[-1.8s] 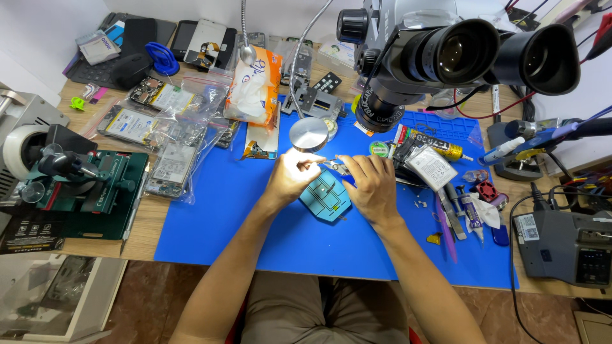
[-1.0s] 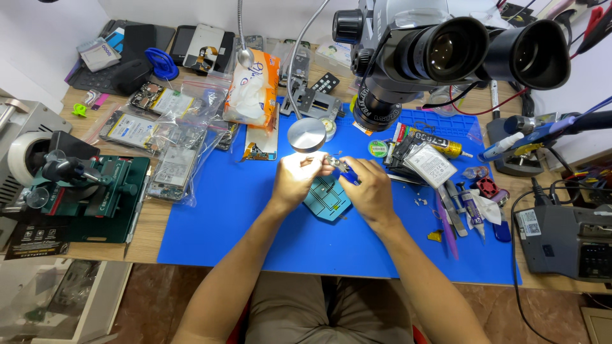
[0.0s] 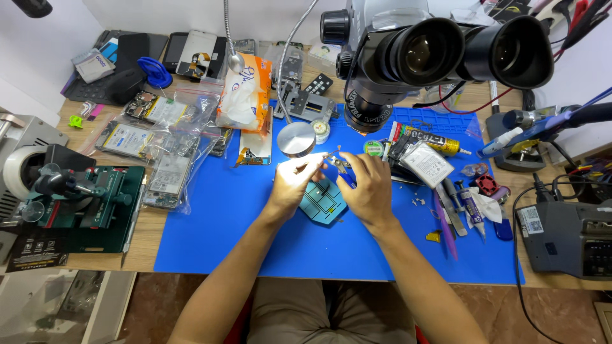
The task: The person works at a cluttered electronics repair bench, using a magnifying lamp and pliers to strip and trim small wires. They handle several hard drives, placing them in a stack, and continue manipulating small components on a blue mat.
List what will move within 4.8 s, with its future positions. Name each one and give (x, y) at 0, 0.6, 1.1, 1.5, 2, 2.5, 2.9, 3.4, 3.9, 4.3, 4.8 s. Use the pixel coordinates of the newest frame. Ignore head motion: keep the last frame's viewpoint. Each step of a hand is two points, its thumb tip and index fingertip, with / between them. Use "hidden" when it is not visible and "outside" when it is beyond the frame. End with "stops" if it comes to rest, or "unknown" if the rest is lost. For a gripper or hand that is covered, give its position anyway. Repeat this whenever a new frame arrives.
blue-handled cutting pliers: (345, 172) (348, 170) (347, 188) (343, 192) (346, 192) (353, 182) (349, 183) (349, 184) (350, 184) (349, 186) (344, 187)
small battery circuit strip: (320, 160) (312, 159) hidden hidden hidden (335, 168) (327, 169) (323, 165) (324, 165) (323, 164) (302, 177)
left hand: (322, 160)/(326, 161) (315, 156)/(319, 156) (299, 149)/(310, 150) (295, 150)/(304, 148) (303, 151)/(306, 143) (336, 178)/(337, 172) (329, 168)/(328, 164) (315, 154)/(317, 154) (314, 152)/(317, 153) (312, 151)/(317, 153) (306, 153)/(306, 152)
right hand: (344, 171)/(341, 154) (343, 170)/(341, 158) (341, 193)/(333, 175) (332, 201)/(330, 184) (336, 198)/(336, 186) (340, 167)/(337, 167) (332, 171)/(331, 168) (333, 171)/(331, 167) (334, 170)/(332, 167) (333, 171)/(331, 168) (330, 182)/(329, 170)

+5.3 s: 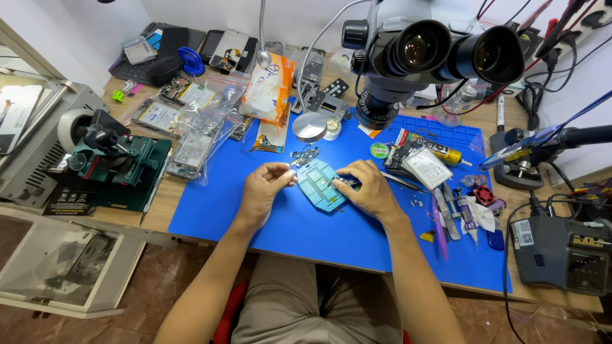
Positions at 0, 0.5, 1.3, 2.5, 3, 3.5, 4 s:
blue-handled cutting pliers: (349, 183) (348, 183) (391, 209) (397, 206) stops
small battery circuit strip: (293, 175) (290, 162) (290, 158) hidden hidden hidden hidden
bunch of thin flex circuit strips: (304, 156) (304, 156) (300, 158) (274, 181) (272, 183) stops
left hand: (293, 174)/(289, 167) (292, 168)/(290, 161) (293, 160)/(288, 158) (271, 177)/(266, 172) (262, 171)/(264, 170) (249, 164)/(254, 162) (249, 166)/(255, 164)
right hand: (335, 183)/(337, 174) (335, 183)/(337, 176) (379, 205)/(387, 191) (301, 166)/(301, 160) (300, 162)/(304, 162) (284, 174)/(278, 173) (281, 174)/(281, 171)

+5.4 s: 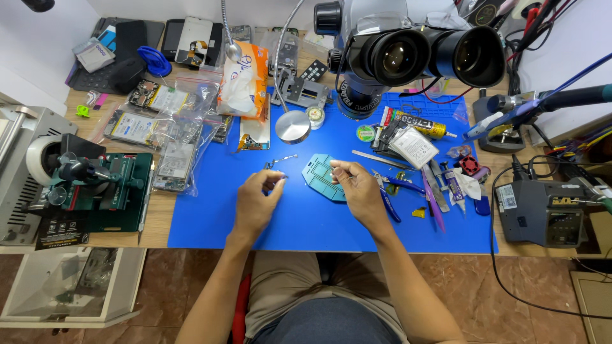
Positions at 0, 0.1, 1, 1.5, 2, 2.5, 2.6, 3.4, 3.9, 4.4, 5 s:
blue-handled cutting pliers: (388, 186) (388, 186) (388, 186) (392, 187) (381, 206) (419, 195) (463, 192) (460, 181) stops
left hand: (286, 182)/(285, 177) (291, 183)/(292, 181) (316, 185)/(319, 182) (321, 191)/(326, 186) (350, 196)/(348, 191) (340, 200)/(338, 193) (337, 197)/(336, 191) (329, 190)/(332, 183) (329, 190)/(332, 183) (327, 189)/(331, 182) (324, 188)/(327, 182)
right hand: (337, 169)/(331, 165) (337, 174)/(337, 165) (343, 209)/(322, 206) (419, 187)/(419, 182) (383, 199)/(375, 195) (435, 197)/(430, 194) (473, 197)/(473, 194) (411, 178)/(414, 181) (408, 174)/(412, 177) (396, 171)/(399, 174) (396, 170)/(397, 172)

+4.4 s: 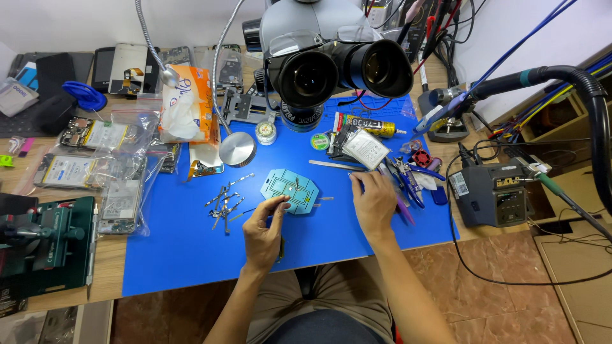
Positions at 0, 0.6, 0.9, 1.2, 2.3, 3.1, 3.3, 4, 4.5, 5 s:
teal octagonal holder plate: (290, 191) (290, 191) (290, 191) (290, 191) (290, 191) (290, 191) (290, 191) (294, 194) (279, 183) (277, 178)
crumpled yellow-green tape strip: (281, 248) (281, 248) (281, 248) (281, 248) (291, 220) (288, 205) (287, 193) stops
left hand: (284, 205)/(286, 197) (280, 205)/(282, 198) (279, 201)/(277, 191) (284, 189)/(280, 186) (291, 212)/(292, 205) (258, 199)/(265, 190) (258, 205)/(263, 197) (311, 220)/(296, 165) (299, 196)/(275, 157) (297, 188)/(270, 155)
right hand: (352, 175)/(355, 178) (352, 174)/(353, 175) (303, 185)/(306, 185) (287, 189)/(287, 185) (297, 220)/(297, 208) (296, 190)/(298, 190) (325, 188)/(324, 188) (330, 203)/(330, 203) (324, 189)/(322, 189) (301, 181)/(304, 182)

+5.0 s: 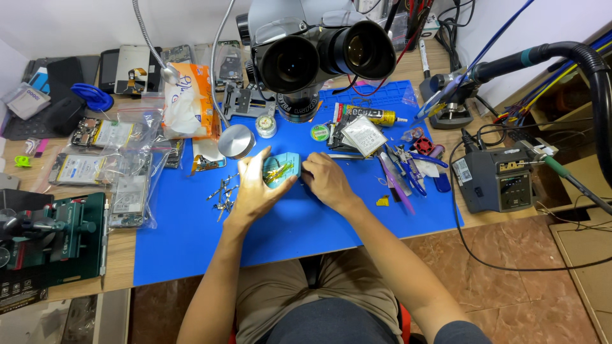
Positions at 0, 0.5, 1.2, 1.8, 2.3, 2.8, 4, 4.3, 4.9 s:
stack of flat phone batteries: (360, 136) (360, 136) (360, 136) (354, 137) (356, 138) (309, 193) (304, 203) stops
left hand: (296, 179)/(269, 148) (302, 183)/(276, 149) (311, 195)/(309, 181) (308, 194)/(307, 180) (306, 194)/(304, 179) (288, 206)/(267, 170) (306, 230)/(280, 190) (306, 225)/(270, 195) (308, 227)/(275, 198)
right hand: (302, 173)/(305, 174) (352, 181)/(356, 178) (354, 143)/(374, 123) (350, 154)/(367, 122) (349, 159)/(365, 127) (317, 215)/(309, 177) (340, 190)/(326, 174) (338, 188)/(332, 167) (323, 213)/(330, 183)

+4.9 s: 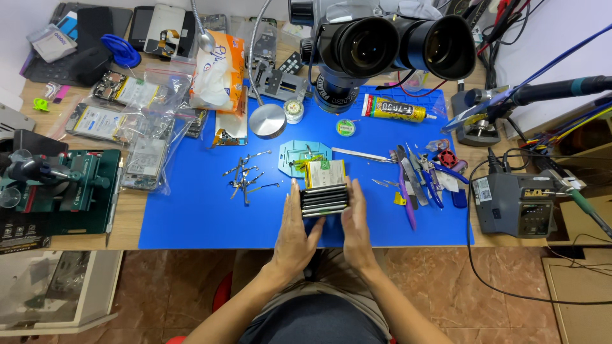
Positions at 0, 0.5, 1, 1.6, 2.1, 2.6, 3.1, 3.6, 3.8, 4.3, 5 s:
stack of flat phone batteries: (324, 195) (324, 195) (323, 198) (324, 202) (324, 203) (316, 207) (279, 199) (193, 194) (189, 179) (191, 186) (191, 186)
left hand: (323, 219)/(297, 184) (322, 221)/(301, 183) (320, 221)/(302, 182) (320, 225)/(301, 176) (323, 224)/(299, 172) (324, 223)/(314, 185) (307, 212)/(255, 175) (213, 201)/(178, 162) (207, 189)/(170, 148) (228, 190)/(171, 143) (322, 196)/(327, 190)
right hand: (348, 208)/(354, 179) (363, 187)/(348, 173) (342, 177)/(330, 173) (365, 189)/(340, 164) (352, 196)/(351, 168) (329, 222)/(314, 189) (275, 214)/(297, 190) (224, 239)/(217, 195) (236, 221)/(231, 185) (331, 171)/(314, 167) (380, 167)/(375, 164)

